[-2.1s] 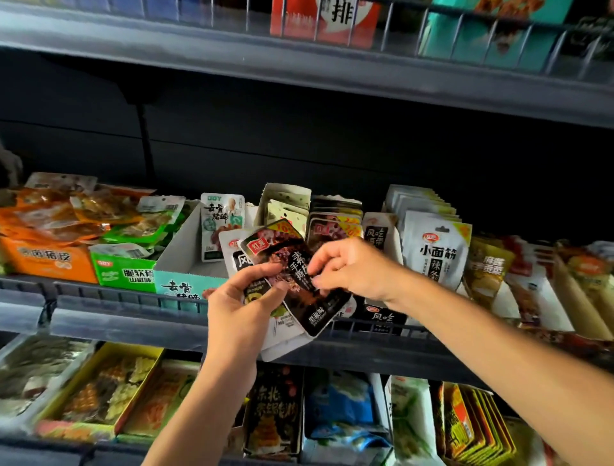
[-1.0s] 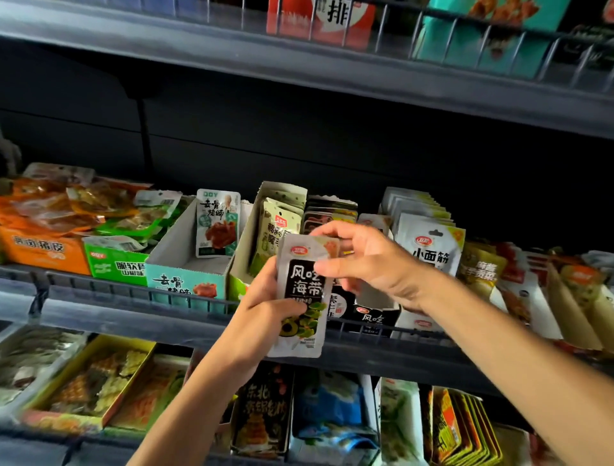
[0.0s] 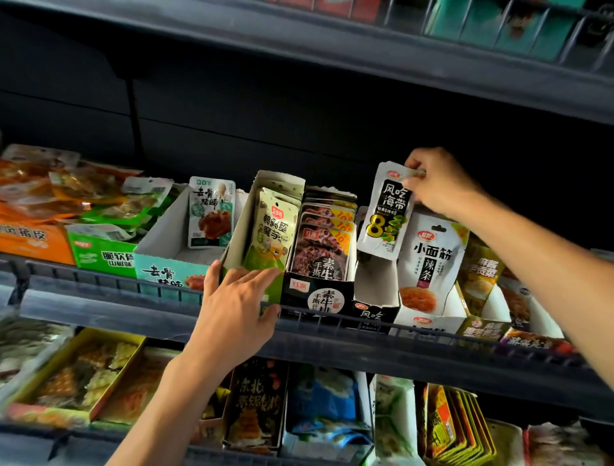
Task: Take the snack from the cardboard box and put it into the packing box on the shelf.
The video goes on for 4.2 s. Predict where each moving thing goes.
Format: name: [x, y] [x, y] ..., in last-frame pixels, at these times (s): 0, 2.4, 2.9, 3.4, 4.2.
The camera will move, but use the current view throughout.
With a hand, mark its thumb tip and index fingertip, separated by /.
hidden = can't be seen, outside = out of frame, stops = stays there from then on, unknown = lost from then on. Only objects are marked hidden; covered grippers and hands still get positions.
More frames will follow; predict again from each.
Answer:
left hand: [279, 307]/[279, 267] outside outside outside outside
right hand: [405, 177]/[404, 169] outside outside outside outside

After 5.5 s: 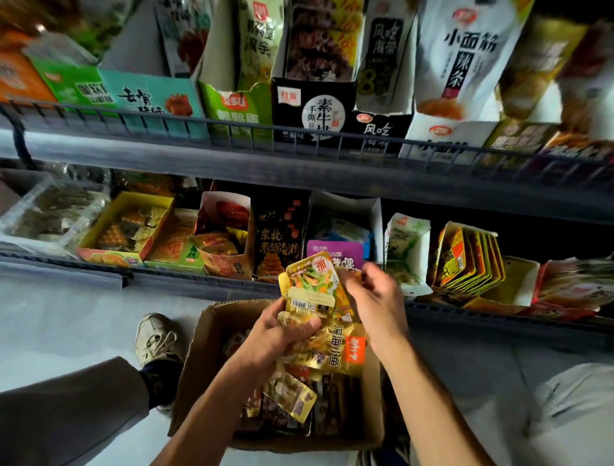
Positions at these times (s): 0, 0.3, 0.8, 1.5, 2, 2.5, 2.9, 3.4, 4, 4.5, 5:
purple and white snack packet: [335, 261] [462, 189] outside outside outside outside outside stops
gold fish snack packet with orange label: [324, 348] [403, 290] [538, 215] hidden hidden [581, 153] [575, 128] outside outside outside outside
gold fish snack packet with orange label: hidden [377, 324] [492, 256] [539, 208] [520, 214] [525, 192] [514, 178] [569, 156] outside outside outside
gold fish snack packet with orange label: hidden hidden hidden hidden hidden hidden hidden hidden [551, 85] [553, 78] [546, 120]
yellow konjac snack packet: [313, 279] [374, 210] [482, 126] hidden hidden [535, 65] [500, 55] [523, 51] outside outside outside
left hand: [322, 322]/[319, 302] [384, 273]/[376, 255] [488, 201]/[465, 185] [530, 170]/[521, 149] [531, 181]/[522, 160] [534, 148]/[499, 132] [513, 126]/[484, 114] [516, 89]/[520, 90] [595, 81]/[592, 87] outside/[591, 91] [605, 84]/[574, 110]
right hand: [349, 268]/[349, 264] [443, 203]/[437, 201] outside [546, 179]/[584, 158] [546, 150]/[574, 128] outside [587, 90]/[572, 111] outside outside outside outside

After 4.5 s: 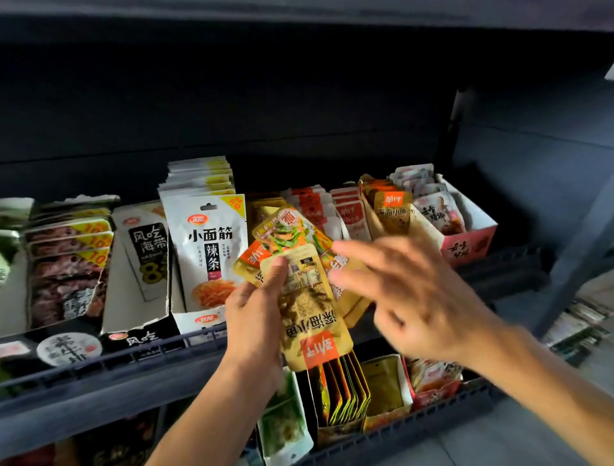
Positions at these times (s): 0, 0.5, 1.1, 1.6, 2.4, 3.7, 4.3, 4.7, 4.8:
gold fish snack packet with orange label: [307, 307] [340, 356] [404, 224] [382, 219] stops
gold fish snack packet with orange label: [261, 267] [280, 292] [289, 295] [274, 289] [151, 327] [176, 317] [167, 308] [264, 271] [273, 283]
yellow konjac snack packet: [299, 242] [323, 266] [335, 284] [312, 287] [318, 219] hidden [250, 225] hidden hidden
yellow konjac snack packet: hidden hidden hidden hidden [196, 312] [287, 224] [240, 229] stops
yellow konjac snack packet: hidden hidden hidden hidden [199, 340] [222, 332] [216, 336] [234, 288] [237, 272]
left hand: [296, 258]/[300, 263] [298, 263]/[305, 271] [299, 262]/[296, 266] [290, 266]/[291, 274] [160, 290]/[167, 295] [180, 290]/[192, 288] [178, 281]/[201, 299] [211, 312]/[218, 270] [208, 298]/[212, 267]
right hand: [373, 288]/[338, 261] [374, 336]/[355, 330] [403, 218]/[408, 195] [343, 317]/[313, 302] [311, 166]/[309, 190] [326, 208]/[325, 200] [187, 316]/[197, 274] [279, 261]/[267, 254] [285, 272]/[271, 259]

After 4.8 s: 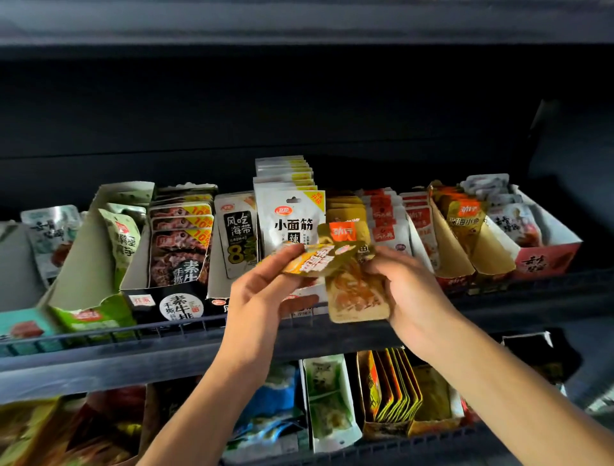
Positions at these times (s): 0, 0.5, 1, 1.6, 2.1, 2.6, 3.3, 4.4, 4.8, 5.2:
gold fish snack packet with orange label: [352, 272] [494, 206] [478, 234] [473, 232] [468, 230] stops
yellow konjac snack packet: [324, 258] [344, 225] [361, 266] [394, 204] [347, 247] [339, 247] stops
left hand: [303, 276]/[307, 250] [335, 238]/[349, 250] [349, 263]/[363, 290] [336, 255]/[338, 247] [338, 311]/[346, 270] outside outside outside outside outside
right hand: [364, 263]/[351, 250] [504, 204]/[511, 200] [490, 221]/[504, 199] [422, 187]/[421, 188] [355, 225]/[357, 206] outside outside outside outside outside

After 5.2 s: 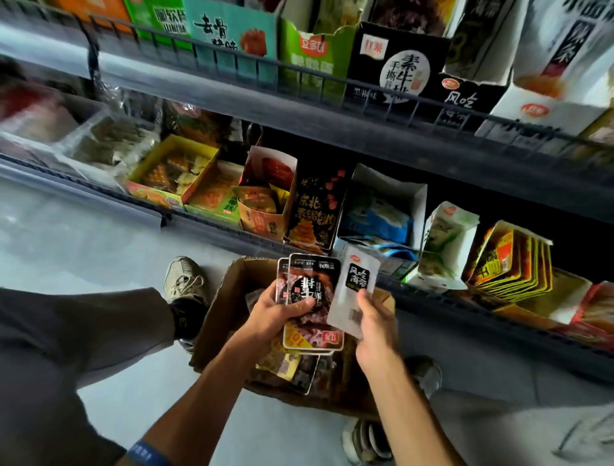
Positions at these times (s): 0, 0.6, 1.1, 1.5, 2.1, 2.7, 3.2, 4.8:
white seaweed packet: [353, 290] [294, 342] stops
stack of black vegetarian steak packets: [312, 304] [340, 233] [384, 222] [395, 197] outside outside outside outside
left hand: [313, 305]/[304, 288] [339, 258]/[328, 244] [381, 219]/[382, 203] [382, 142]/[412, 139] outside outside [396, 71]/[396, 52] [292, 344]/[293, 325]
right hand: [355, 292]/[354, 293] [350, 262]/[352, 246] [393, 199]/[405, 176] [418, 158]/[438, 143] outside outside [407, 54]/[434, 65] [346, 342]/[344, 332]

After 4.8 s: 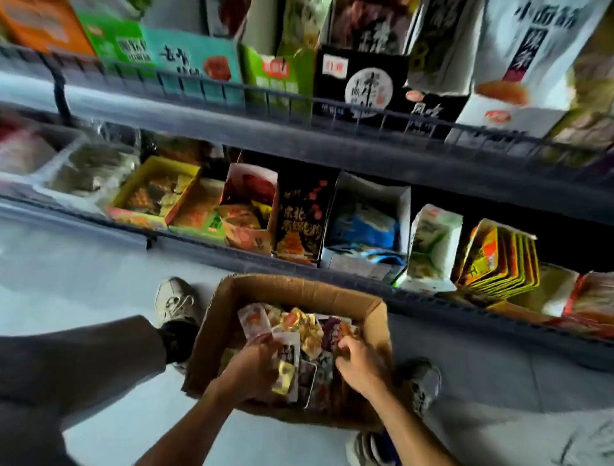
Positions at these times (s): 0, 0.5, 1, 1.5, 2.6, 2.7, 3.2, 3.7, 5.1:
black vegetarian steak packet: [306, 382] [306, 382] [308, 388] hidden [406, 216] [364, 218] outside outside outside
bunch of yellow and green snack packets: hidden hidden hidden [278, 362] [310, 290] [318, 267] [297, 112] [282, 92] [386, 99]
left hand: [285, 363]/[285, 343] [272, 360]/[269, 339] [264, 364]/[263, 348] [267, 362]/[277, 349] [319, 308]/[314, 290] [330, 275]/[326, 259] [312, 110]/[313, 109] [295, 84]/[296, 88] [402, 107]/[407, 74]
right hand: [339, 356]/[337, 345] [314, 380]/[309, 365] [308, 383]/[306, 365] [316, 362]/[319, 349] [403, 241]/[389, 239] [397, 238]/[375, 213] outside [408, 1]/outside [402, 64]/[427, 72]

